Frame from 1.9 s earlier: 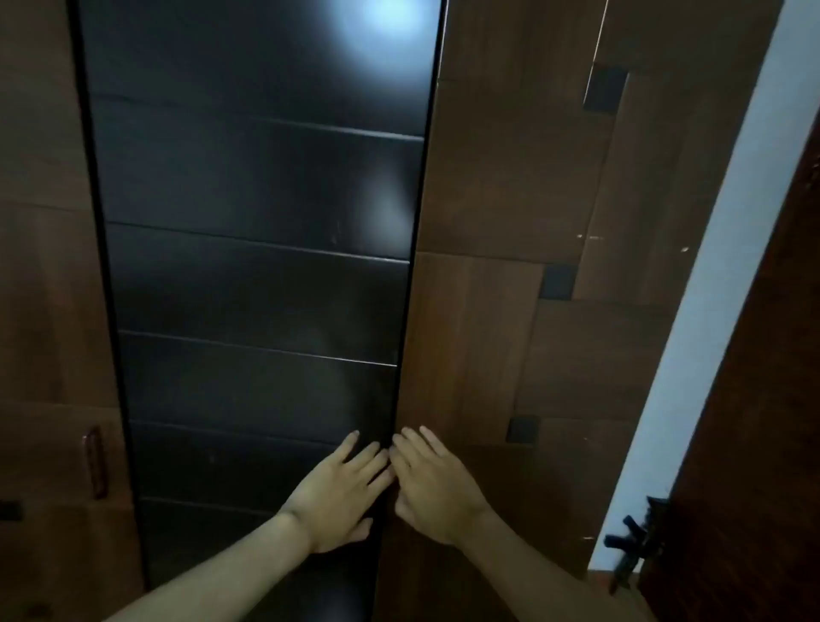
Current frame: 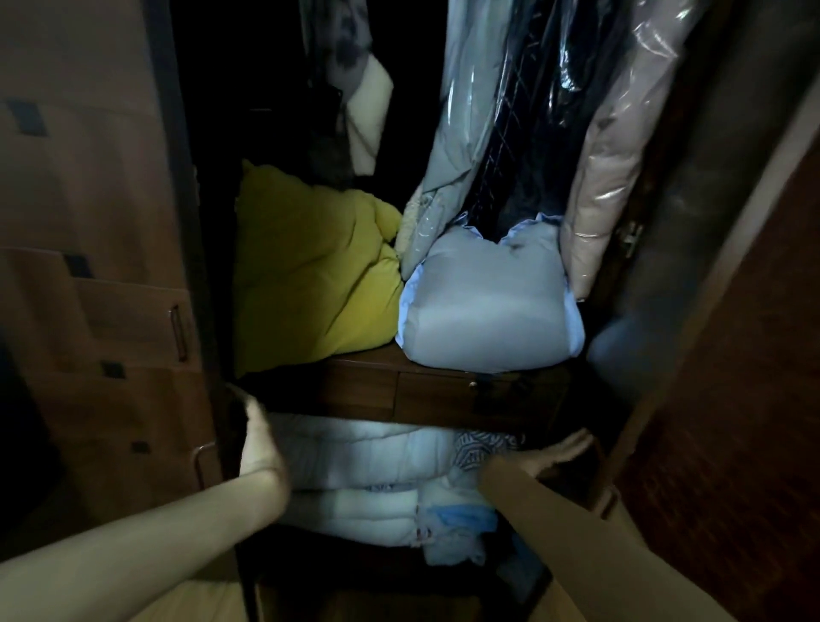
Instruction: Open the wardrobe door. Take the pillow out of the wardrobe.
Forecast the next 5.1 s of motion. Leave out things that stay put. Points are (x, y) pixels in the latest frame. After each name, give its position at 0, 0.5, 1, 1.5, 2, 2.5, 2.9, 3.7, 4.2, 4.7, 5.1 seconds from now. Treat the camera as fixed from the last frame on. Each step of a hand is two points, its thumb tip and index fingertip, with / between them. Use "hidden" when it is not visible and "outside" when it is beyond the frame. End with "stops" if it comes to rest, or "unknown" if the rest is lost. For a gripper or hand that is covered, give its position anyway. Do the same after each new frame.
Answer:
beige woven pillow with blue trim: (489, 301) (489, 301) (489, 301) (489, 301) (482, 301) (479, 287) (479, 287) (502, 294) (495, 349) (495, 399) (480, 406)

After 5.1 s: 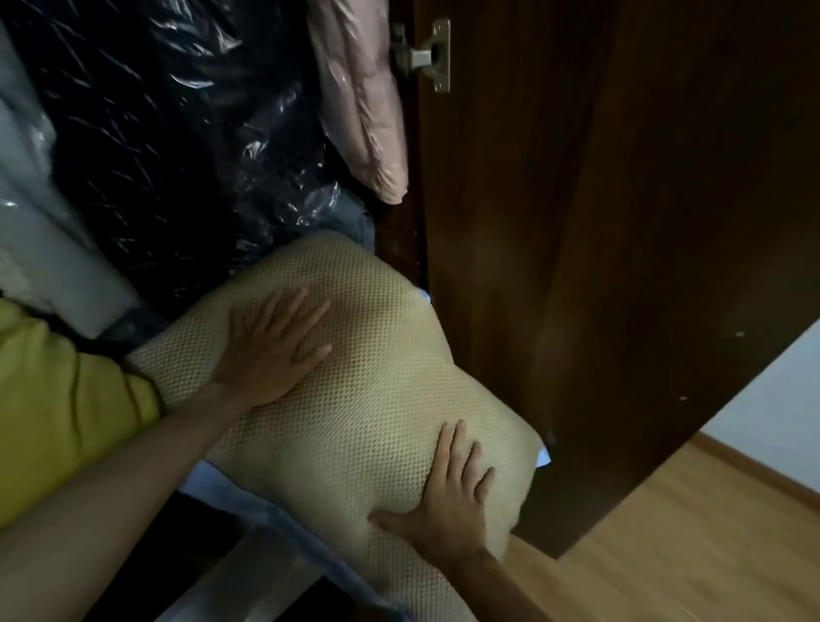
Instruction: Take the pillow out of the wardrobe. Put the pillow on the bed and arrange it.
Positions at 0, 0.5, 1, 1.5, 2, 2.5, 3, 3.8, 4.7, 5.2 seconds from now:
beige woven pillow with blue trim: (365, 417) (353, 421) (363, 423) (534, 537) outside hidden hidden hidden hidden hidden
left hand: (325, 344)/(320, 297) (326, 348)/(323, 303) (328, 391)/(319, 352) (540, 487)/(511, 440) unknown
right hand: (372, 510)/(453, 427) (389, 479)/(414, 485) (409, 477)/(445, 478) outside unknown

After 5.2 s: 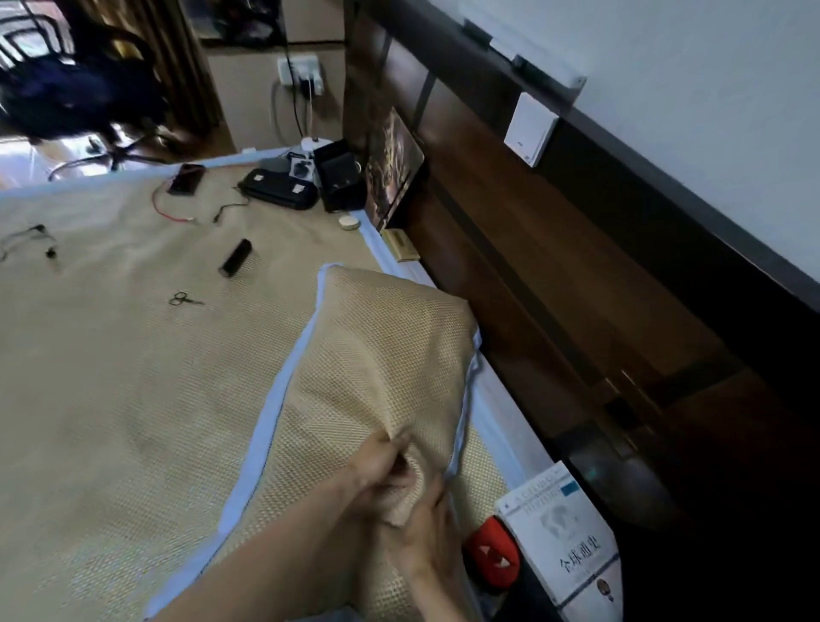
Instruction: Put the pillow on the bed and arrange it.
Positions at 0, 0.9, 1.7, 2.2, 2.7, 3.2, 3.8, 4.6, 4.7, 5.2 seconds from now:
beige woven pillow with blue trim: (359, 442) (423, 352) (426, 349) (421, 343) (430, 353) (425, 354) (416, 361) (413, 351) (413, 350) (405, 354)
left hand: (406, 435)/(408, 453) (385, 248)/(382, 261) (437, 350)/(435, 318) (410, 273)/(399, 243) (391, 301)/(384, 282) (334, 303)/(329, 311) (367, 278)/(353, 259) (409, 277)/(400, 256) (418, 300)/(414, 277) (396, 343)/(389, 317)
right hand: (369, 519)/(439, 472) (498, 353)/(486, 329) (416, 394)/(463, 365) (404, 400)/(438, 369) (398, 432)/(432, 395) (386, 446)/(422, 398) (390, 417)/(419, 394) (428, 361)/(464, 339) (401, 364)/(434, 338) (402, 419)/(440, 398)

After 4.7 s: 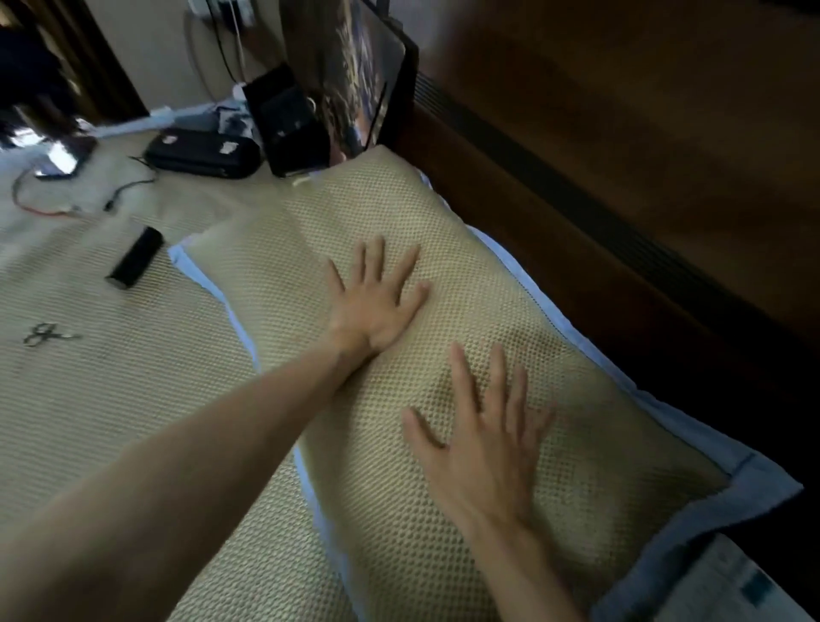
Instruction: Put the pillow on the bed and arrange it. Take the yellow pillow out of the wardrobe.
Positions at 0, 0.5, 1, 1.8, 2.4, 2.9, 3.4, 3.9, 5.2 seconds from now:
beige woven pillow with blue trim: (429, 372) (419, 380) (395, 364) stops
left hand: (426, 279)/(412, 241) (396, 361)/(378, 316) outside unknown
right hand: (412, 407)/(466, 345) (429, 523)/(492, 457) unknown

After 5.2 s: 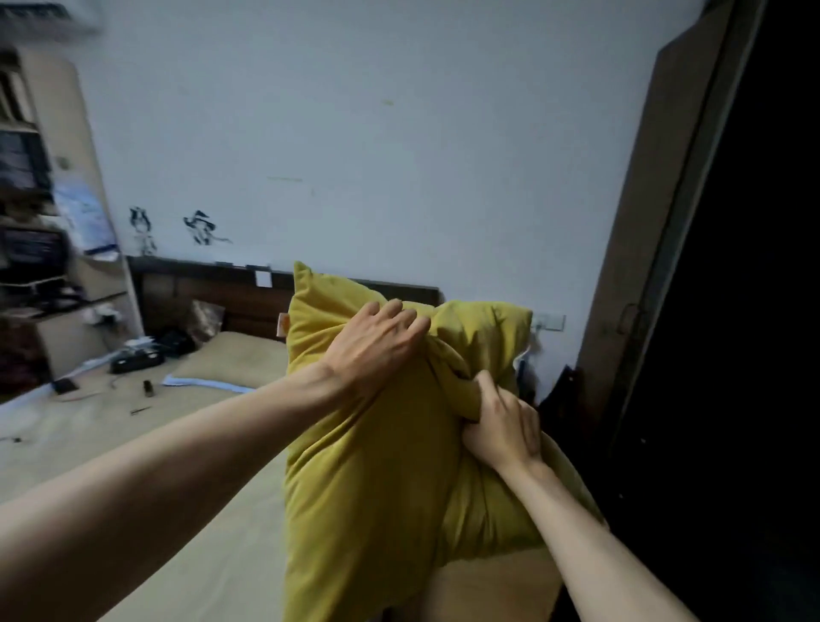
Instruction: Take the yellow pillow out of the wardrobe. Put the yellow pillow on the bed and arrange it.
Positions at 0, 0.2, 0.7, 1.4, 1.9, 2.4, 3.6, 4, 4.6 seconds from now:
yellow pillow: (410, 436) (338, 420) (296, 379) (255, 349) (267, 340) (277, 306) stops
left hand: (402, 342)/(412, 328) (324, 328)/(327, 317) (274, 323)/(275, 316) (269, 315)/(269, 315) (268, 301)/(267, 303) (261, 310)/(253, 302) (280, 316)/(259, 312) (290, 323)/(272, 317) (277, 334)/(263, 327)
right hand: (471, 419)/(474, 393) (394, 394)/(392, 369) (330, 352)/(332, 338) (253, 288)/(255, 300) (263, 305)/(267, 321) (259, 276)/(269, 286) (260, 269)/(264, 269) (262, 284)/(262, 280) (279, 293)/(278, 282)

